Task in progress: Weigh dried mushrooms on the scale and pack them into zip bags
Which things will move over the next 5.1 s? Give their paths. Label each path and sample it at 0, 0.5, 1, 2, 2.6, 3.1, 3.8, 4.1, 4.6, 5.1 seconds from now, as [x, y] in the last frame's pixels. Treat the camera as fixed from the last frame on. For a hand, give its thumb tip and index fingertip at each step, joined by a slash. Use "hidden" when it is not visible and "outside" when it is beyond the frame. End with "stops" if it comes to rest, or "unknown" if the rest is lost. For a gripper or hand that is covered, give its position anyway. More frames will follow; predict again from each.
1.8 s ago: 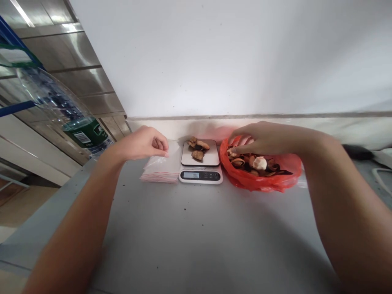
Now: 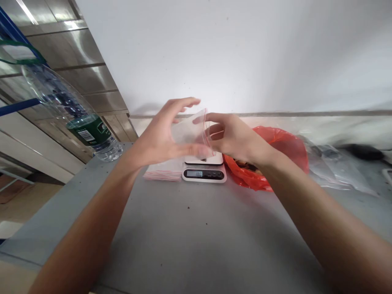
clear zip bag: [192, 136] [187, 149] [167, 148] [178, 154] [186, 154] [180, 143] [187, 142] [200, 138] [207, 136] [206, 133]
bunch of brown dried mushrooms: [202, 147] [202, 147] [202, 147] [204, 145] [205, 146] [198, 135] [183, 165] [198, 162] [215, 151] [212, 150]
left hand: [212, 142]/[203, 118] [206, 174]/[203, 131] [182, 158]/[176, 134] [194, 166]/[186, 143] [205, 170]/[201, 139] [204, 148]/[196, 115] [191, 100]/[203, 109] [209, 116]/[206, 124] [198, 100]/[199, 107] [198, 104]/[198, 120]
right hand: [202, 149]/[190, 134] [199, 150]/[195, 148] [207, 160]/[196, 136] [203, 154]/[191, 145] [199, 156]/[208, 142] [196, 132]/[211, 118] [207, 131]/[214, 124] [207, 124]/[236, 122] unknown

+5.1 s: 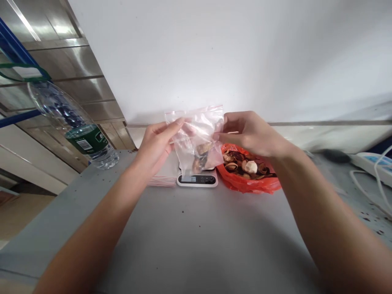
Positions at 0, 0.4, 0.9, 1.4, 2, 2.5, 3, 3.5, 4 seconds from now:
clear zip bag: [197, 142] [198, 144] [201, 145] [203, 151] [203, 155] [204, 157] [208, 159] [203, 155] [201, 152]
bunch of brown dried mushrooms: [202, 158] [198, 163] [201, 162] [202, 169] [203, 172] [203, 175] [204, 177] [200, 174] [198, 168]
left hand: [189, 119]/[190, 131] [192, 118]/[189, 129] [189, 125]/[185, 132] [190, 123]/[191, 129] [197, 133]/[197, 139] [195, 130]/[194, 135] [196, 133]/[197, 138] [196, 130]/[193, 134] [199, 134]/[195, 141]
right hand: [207, 143]/[221, 141] [206, 125]/[222, 135] [210, 127]/[228, 133] [211, 132]/[224, 136] [209, 142]/[222, 143] [207, 141]/[226, 146] [204, 144]/[221, 148] [203, 145]/[223, 152] [209, 142]/[231, 148]

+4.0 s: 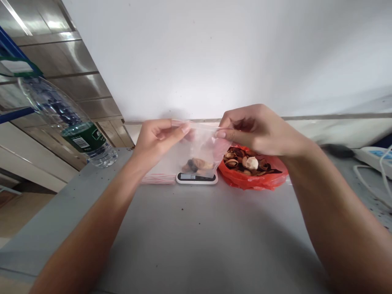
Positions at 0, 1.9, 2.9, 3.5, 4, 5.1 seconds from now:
clear zip bag: [199, 149] [308, 165] hidden hidden hidden hidden
bunch of pale and brown dried mushrooms: [251, 163] [251, 163] hidden [253, 150] [240, 152] [196, 154]
left hand: [197, 130]/[193, 137] [255, 185]/[251, 178] [230, 177]/[233, 188] [226, 173]/[231, 183] [194, 157]/[194, 161] [163, 168]/[168, 162]
right hand: [207, 137]/[231, 144] [287, 140]/[280, 134] unknown

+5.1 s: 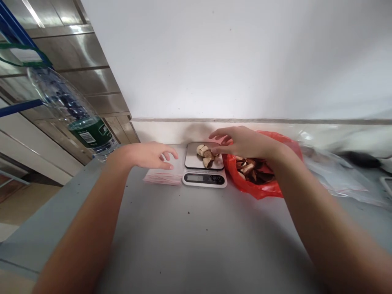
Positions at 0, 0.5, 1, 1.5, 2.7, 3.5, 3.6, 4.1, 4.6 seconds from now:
clear zip bag: [165, 167] [165, 167] [165, 167] [165, 167] [185, 151] [166, 160] stops
small dried mushroom piece: hidden [216, 152] [217, 152] [218, 153] hidden [218, 139] stops
left hand: [170, 168]/[175, 161] [162, 175]/[170, 169] [162, 172]/[167, 173] unknown
right hand: [210, 147]/[207, 141] [215, 146]/[213, 139] [226, 156]/[215, 153] [222, 151]/[212, 147] [189, 150]/[192, 150] [217, 140]/[213, 138] stops

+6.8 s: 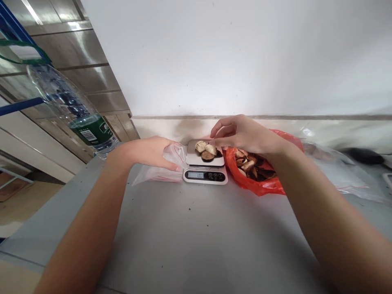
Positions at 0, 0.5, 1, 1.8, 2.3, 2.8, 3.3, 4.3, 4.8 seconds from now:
clear zip bag: [167, 160] [166, 160] [165, 160] [169, 160] [183, 154] [185, 150] [186, 149] [216, 143] [217, 136]
bunch of pale and brown dried mushrooms: [207, 150] [207, 150] [204, 150] [204, 149] [201, 151] [195, 146] [191, 158] [225, 167] [229, 156]
left hand: [183, 169]/[179, 153] [182, 166]/[179, 150] [181, 169]/[179, 150] [184, 171]/[178, 157] [197, 167]/[191, 152] [205, 160]/[195, 154] [210, 147]/[196, 147] [227, 133]/[224, 135] [216, 115]/[213, 129]
right hand: [209, 144]/[215, 143] [247, 143]/[245, 142] [207, 158]/[198, 139] [208, 156]/[196, 148] [208, 163]/[189, 149] [200, 144]/[203, 139] [195, 128]/[187, 114] [224, 131]/[248, 126] [225, 141]/[223, 124]

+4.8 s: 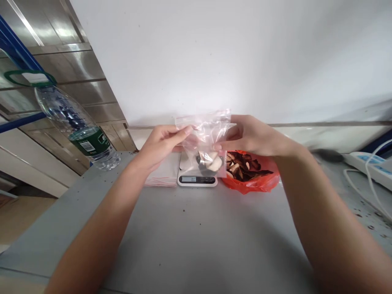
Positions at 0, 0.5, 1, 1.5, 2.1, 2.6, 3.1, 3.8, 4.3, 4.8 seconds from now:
clear zip bag: [203, 145] [199, 144] [201, 149] [204, 151] [205, 157] [206, 156] [212, 160] [207, 157] [206, 146] [229, 153]
bunch of pale and brown dried mushrooms: [208, 161] [199, 163] [200, 167] [201, 169] [200, 174] [200, 174] [207, 178] [206, 170] [200, 160] [213, 175]
left hand: [200, 129]/[200, 139] [196, 122]/[193, 136] [197, 128]/[194, 136] [193, 128]/[193, 132] [207, 136]/[198, 144] [201, 134]/[199, 138] [208, 139]/[204, 146] [206, 136]/[200, 142] [207, 144]/[201, 132] [222, 167]/[207, 155]
right hand: [209, 149]/[208, 134] [205, 154]/[230, 152] [213, 135]/[228, 140] [217, 142]/[228, 144] [210, 147]/[224, 151] [207, 148]/[224, 149] [205, 147]/[219, 151] [208, 147]/[226, 151] [211, 141]/[238, 143] [227, 156]/[232, 161]

